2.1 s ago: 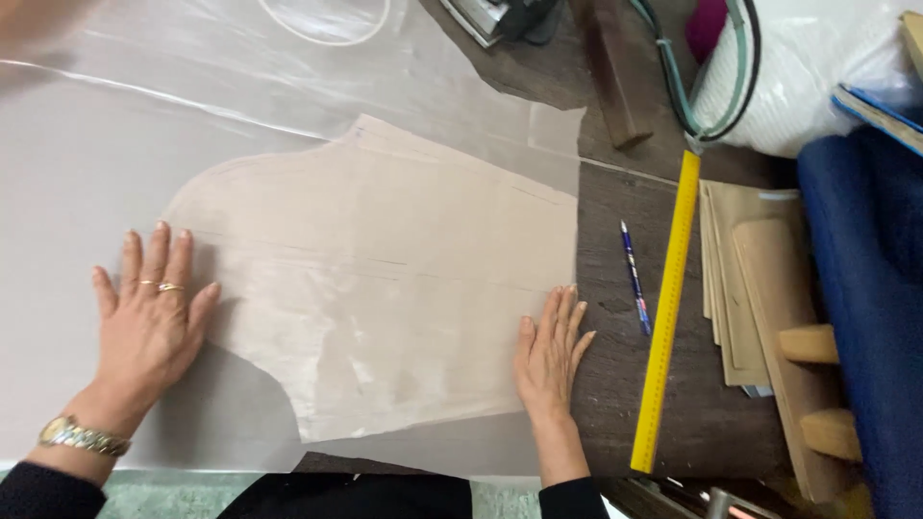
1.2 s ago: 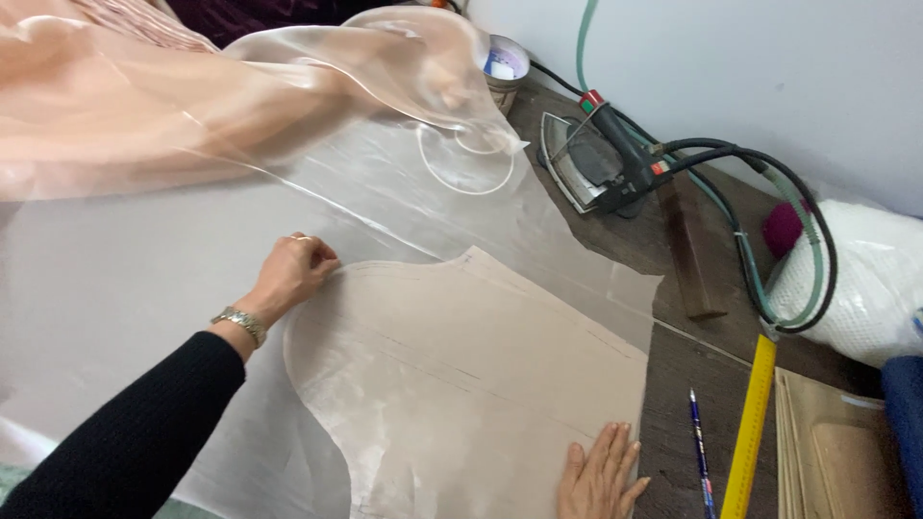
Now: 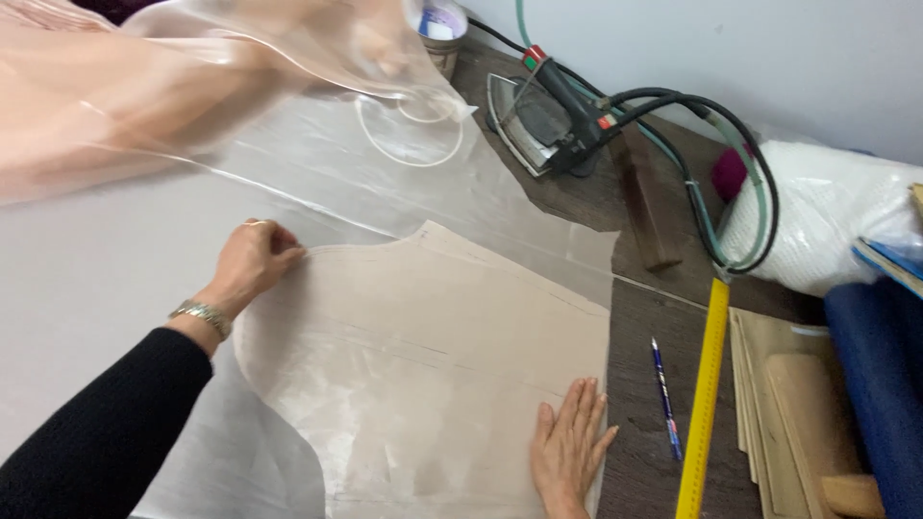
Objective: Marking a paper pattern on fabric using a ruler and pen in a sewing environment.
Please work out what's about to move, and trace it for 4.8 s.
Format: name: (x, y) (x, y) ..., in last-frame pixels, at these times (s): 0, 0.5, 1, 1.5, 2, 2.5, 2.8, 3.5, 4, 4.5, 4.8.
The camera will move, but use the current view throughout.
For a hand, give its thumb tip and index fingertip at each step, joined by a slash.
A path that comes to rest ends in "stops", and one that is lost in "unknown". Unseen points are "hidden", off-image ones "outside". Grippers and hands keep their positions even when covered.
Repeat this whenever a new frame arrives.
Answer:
left hand: (300, 253)/(291, 249) (309, 258)/(301, 257) (306, 255)/(294, 258) (356, 241)/(355, 239) (429, 230)/(419, 224) (421, 228)/(415, 232) (420, 225)/(414, 230) (427, 294)/(432, 253) (305, 335)/(307, 306) (311, 503)/(325, 492) (295, 496)/(309, 482)

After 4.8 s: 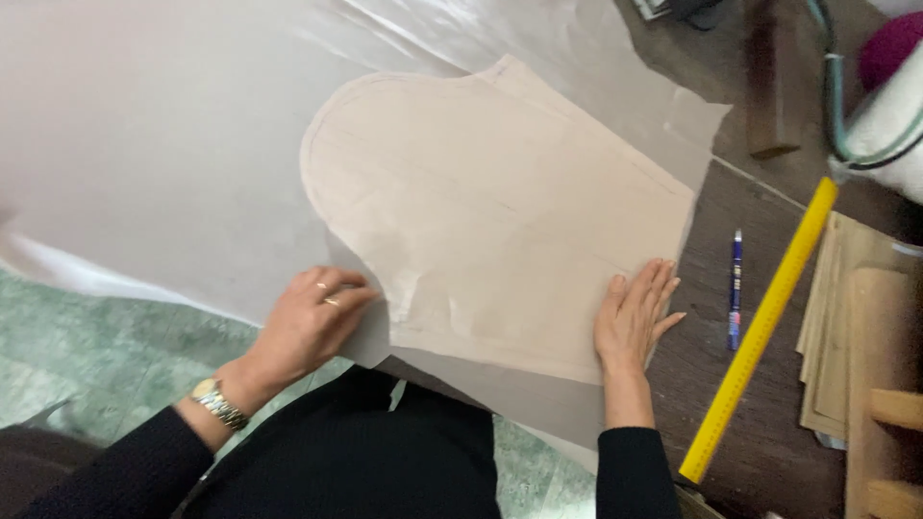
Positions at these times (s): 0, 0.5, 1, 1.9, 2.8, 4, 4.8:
yellow ruler: (761, 329) (743, 340) (785, 323) (452, 332) (450, 253) (451, 256) (447, 244)
left hand: (357, 314)/(370, 304) (324, 300)/(335, 290) (323, 300)/(334, 281) (320, 430)/(306, 400) (411, 382)/(388, 377) (409, 378)/(405, 383) (391, 381)/(388, 388)
right hand: (625, 281)/(661, 265) (726, 381)/(768, 381) (741, 384)/(777, 383) (544, 314)/(521, 285) (610, 227)/(600, 207) (598, 237)/(583, 227) (589, 240)/(578, 234)

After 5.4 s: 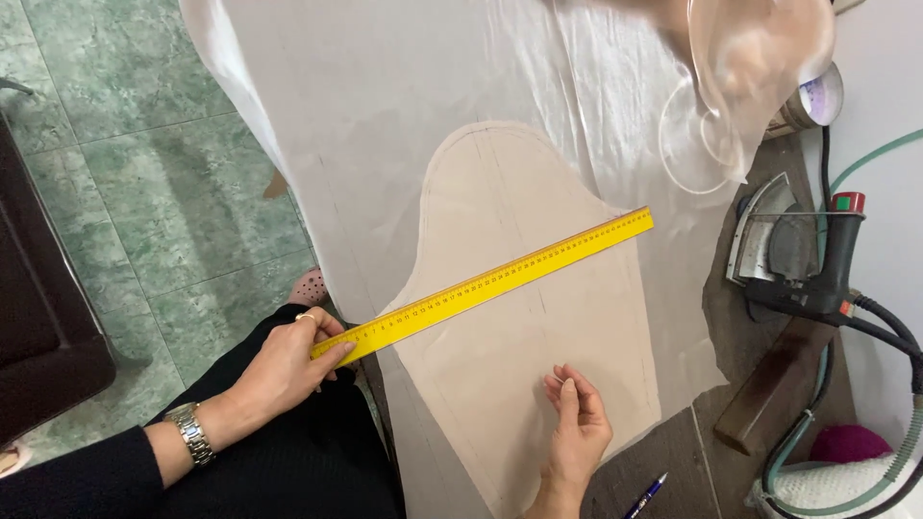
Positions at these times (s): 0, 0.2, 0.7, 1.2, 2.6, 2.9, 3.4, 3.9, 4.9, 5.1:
yellow ruler: (487, 285) (487, 287) (466, 298) (466, 297) (491, 289) (485, 292) (488, 291) (473, 297) stops
left hand: (350, 343)/(342, 343) (348, 346)/(338, 345) (344, 345)/(345, 361) (341, 345)/(342, 363) (349, 347)/(341, 366) (349, 349)/(343, 367) (349, 351)/(345, 367) (344, 345)/(343, 363) (336, 345)/(336, 359) (337, 345)/(336, 358)
right hand: (571, 383)/(565, 370) (557, 386)/(553, 371) (539, 385)/(528, 370) (529, 383)/(517, 371) (548, 413)/(531, 390) (574, 407)/(557, 382) (595, 412)/(576, 390) (625, 403)/(604, 382) (648, 394)/(629, 372) (647, 396)/(629, 375)

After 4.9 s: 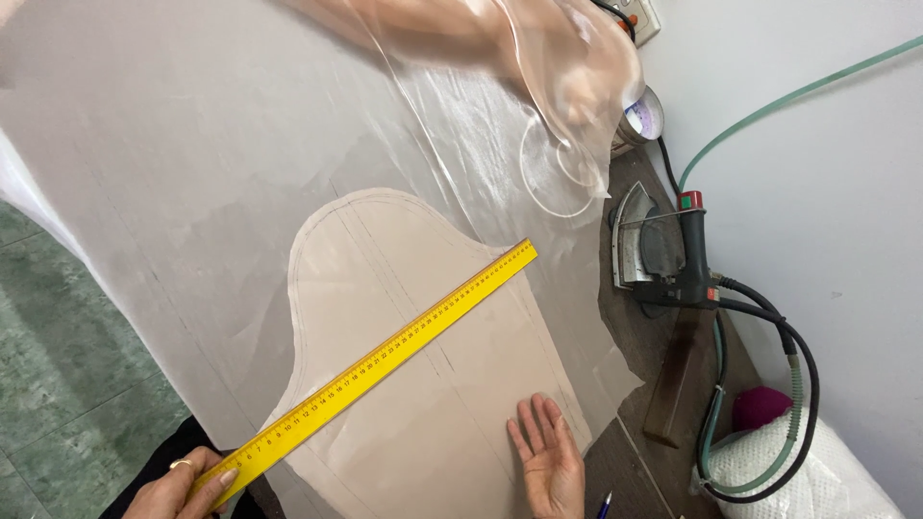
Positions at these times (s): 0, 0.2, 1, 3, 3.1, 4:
yellow ruler: (375, 368) (375, 367) (379, 357) (409, 446) (432, 427) (485, 449)
right hand: (562, 422)/(544, 402) (563, 424)/(545, 405) (600, 424)/(584, 409) outside outside outside

